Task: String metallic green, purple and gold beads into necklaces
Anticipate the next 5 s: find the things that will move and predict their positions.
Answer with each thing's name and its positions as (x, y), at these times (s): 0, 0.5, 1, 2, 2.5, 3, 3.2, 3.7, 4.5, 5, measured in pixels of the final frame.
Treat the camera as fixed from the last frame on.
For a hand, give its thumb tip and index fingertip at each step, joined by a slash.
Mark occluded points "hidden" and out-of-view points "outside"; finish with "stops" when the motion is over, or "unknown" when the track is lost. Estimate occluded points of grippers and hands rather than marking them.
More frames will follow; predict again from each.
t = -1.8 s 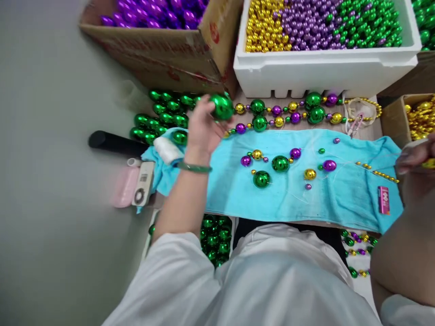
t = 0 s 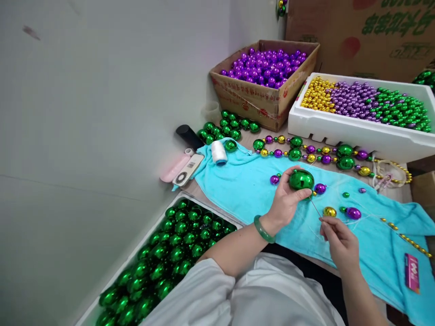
large green bead: (301, 180) (320, 203) (322, 214) (348, 201) stops
long threaded needle: (315, 207) (314, 188) (329, 194) (373, 184) (377, 186) (339, 179) (331, 179) (334, 183) (335, 169) (337, 161)
small light purple bead: hidden hidden hidden hidden hidden (328, 145) (318, 145) (320, 149) hidden hidden
left hand: (313, 193)/(300, 170) (325, 206)/(322, 188) (334, 204)/(335, 208) (377, 107)/(371, 113) (375, 112)/(380, 118) (324, 146)/(330, 140) (315, 146)/(320, 141) (317, 147)/(322, 143) (420, 219)/(432, 208) outside
right hand: (323, 224)/(320, 220) (324, 218)/(322, 218) (337, 219)/(337, 210) (368, 199)/(361, 197) (370, 208)/(368, 206) (352, 205)/(348, 204) (347, 207)/(343, 205) (349, 207)/(345, 206) (356, 197)/(346, 198) (343, 192)/(339, 190)

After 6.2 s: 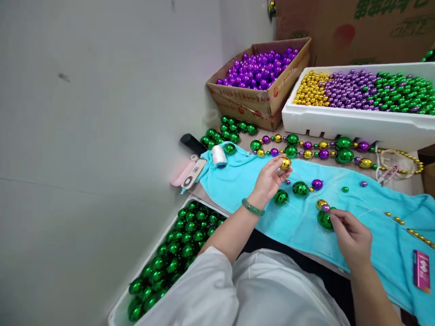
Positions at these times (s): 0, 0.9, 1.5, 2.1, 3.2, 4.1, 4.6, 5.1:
long threaded needle: (311, 190) (307, 191) (309, 190) (323, 184) (317, 180) (301, 170) (314, 171) (330, 172)
small light purple bead: (326, 208) (325, 209) (328, 209) (339, 201) (331, 199) (320, 198) (319, 204) hidden
medium gold bead: (285, 164) (277, 163) (279, 164) (301, 161) (317, 184) (311, 186) (313, 192) (314, 200)
left hand: (282, 160)/(284, 156) (280, 164)/(277, 157) (276, 163)/(282, 158) (297, 159)/(299, 151) (318, 177)/(326, 174) (310, 176)/(315, 178) (313, 179)/(317, 184) (328, 177)/(333, 183)
right hand: (330, 216)/(328, 214) (328, 215)/(325, 213) (332, 216)/(330, 214) (339, 205)/(339, 206) (331, 205)/(332, 198) (319, 201)/(320, 203) (321, 197)/(323, 192) (317, 194)/(318, 194)

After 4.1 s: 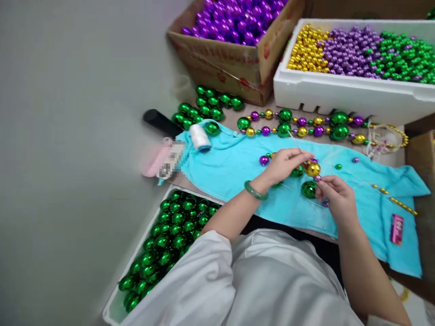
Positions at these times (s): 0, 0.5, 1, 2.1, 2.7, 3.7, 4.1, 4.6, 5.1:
long threaded needle: (301, 151) (316, 152) (333, 152) (390, 145) (349, 159) (305, 167) (309, 160) (313, 157) (316, 155)
small light purple bead: (317, 178) (318, 185) hidden (337, 184) (337, 184) hidden hidden hidden hidden
medium gold bead: (312, 168) (314, 174) (315, 183) (356, 172) (344, 187) (319, 196) (317, 190) (316, 183) (315, 178)
small green bead: hidden hidden hidden hidden (331, 140) (285, 136) (312, 164) (316, 166) (321, 168)
left hand: (312, 157)/(317, 160) (315, 160)/(318, 166) (334, 158)/(338, 164) (393, 77)/(400, 79) (334, 138)/(333, 133) (282, 133)/(288, 131) (298, 136)/(299, 125) (214, 31)/(211, 30) (228, 21)/(218, 10)
right hand: (319, 183)/(320, 184) (322, 179)/(321, 173) (318, 176)/(317, 175) (368, 171)/(362, 170) (353, 185)/(351, 181) (323, 194)/(319, 193) (322, 187)/(320, 185) unknown

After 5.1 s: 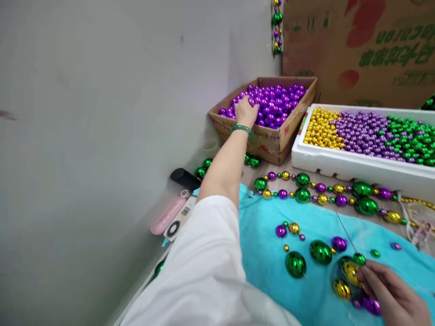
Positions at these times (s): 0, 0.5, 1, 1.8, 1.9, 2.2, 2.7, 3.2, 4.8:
long threaded needle: (349, 236) (332, 244) (322, 247) (319, 248) (319, 249) (318, 245) (320, 247) (327, 250) (356, 229)
medium gold bead: (353, 273) (346, 289) (344, 299) (344, 296) (344, 299) (345, 297) (345, 296) (346, 295) (365, 280)
small green bead: (359, 259) (351, 276) hidden hidden hidden hidden hidden hidden (377, 269)
medium purple bead: hidden (295, 209) (292, 212) (289, 213) (287, 213) (288, 209) (292, 213) (307, 229) (369, 254)
left hand: (259, 109)/(252, 102) (295, 208)/(301, 200) (283, 203)/(299, 208) (279, 206)/(293, 212) (278, 205)/(292, 212) (278, 203)/(293, 209) (282, 206)/(297, 213) (306, 232)/(308, 218) unknown
right hand: (364, 273)/(361, 266) (356, 290)/(351, 284) (353, 301)/(346, 293) (348, 293)/(343, 287) (349, 293)/(343, 287) (347, 291)/(342, 286) (350, 291)/(344, 286) (352, 292)/(347, 286) (380, 283)/(377, 279)

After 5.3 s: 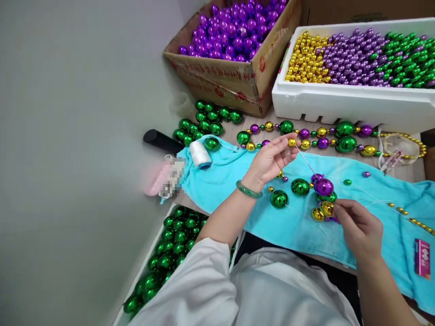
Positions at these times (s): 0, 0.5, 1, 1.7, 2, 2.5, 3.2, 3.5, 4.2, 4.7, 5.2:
long threaded needle: (311, 169) (309, 175) (313, 171) (353, 162) (292, 170) (303, 164) (334, 149) (328, 142) (295, 177) (296, 181) (302, 185)
medium gold bead: (327, 209) (325, 211) (325, 208) (339, 201) (315, 208) (304, 197) (296, 209) stops
small green bead: (332, 197) (326, 199) (327, 195) (353, 198) (318, 197) hidden hidden hidden hidden hidden hidden
medium purple bead: (324, 187) (318, 188) (320, 183) (352, 186) (312, 189) (307, 194) (307, 188) (312, 184) (308, 194) (302, 198) (306, 218)
small gold bead: (292, 142) (288, 145) (313, 156) (354, 173) (303, 180) (308, 187) (319, 188) (323, 186) (317, 198) (313, 206) (317, 209)
large green bead: (212, 143) (212, 143) (212, 143) (212, 143) (212, 143) (212, 143) (215, 138) (216, 135) (261, 153) (263, 154) (270, 157)
left hand: (288, 140)/(295, 135) (282, 143)/(289, 139) (307, 163)/(305, 144) (231, 141)/(222, 133) (295, 176)/(302, 175) (308, 174)/(310, 179) (223, 147)/(215, 136) (228, 142)/(221, 131) (256, 144)/(268, 150) (279, 162)/(263, 144) (278, 164)/(271, 146)
right hand: (335, 208)/(332, 206) (329, 208)/(326, 206) (327, 202)/(328, 199) (347, 201)/(349, 200) (320, 201)/(319, 202) (312, 187)/(311, 176) (325, 179)/(326, 179) (333, 183)/(332, 179) (316, 206)/(313, 202) (319, 210)/(315, 206) (319, 210)/(317, 205)

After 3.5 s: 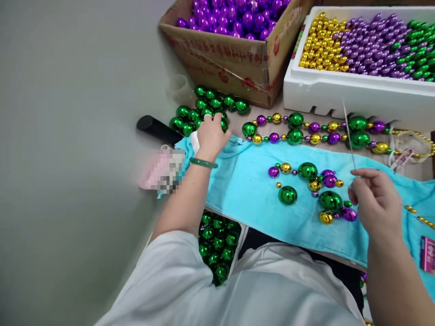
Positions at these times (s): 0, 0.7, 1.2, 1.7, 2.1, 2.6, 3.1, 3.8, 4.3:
long threaded needle: (349, 136) (308, 172) (310, 177) (315, 181) (318, 180) (319, 179) (325, 179) (327, 180) (316, 168)
medium purple bead: (330, 180) (323, 191) (316, 194) (320, 216) stops
small gold bead: (339, 183) (332, 195) (326, 203) (330, 206) stops
large green bead: (221, 125) (274, 146) (278, 146) (286, 150) (301, 156) (302, 157) (311, 153) (314, 158) (334, 186)
left hand: (233, 133)/(226, 121) (269, 135)/(280, 143) (293, 156)/(276, 136) (291, 158)/(285, 138) (296, 166)/(305, 150) (299, 167)/(307, 151) (310, 159)/(301, 143) (320, 158)/(315, 145) (329, 172)/(341, 170)
right hand: (354, 179)/(350, 175) (332, 204)/(326, 199) (335, 208)/(330, 203) (335, 207)/(331, 202) (331, 203)/(328, 198) (333, 200)/(328, 197) (336, 199)/(333, 194) (339, 200)/(335, 195) (341, 198)/(343, 189)

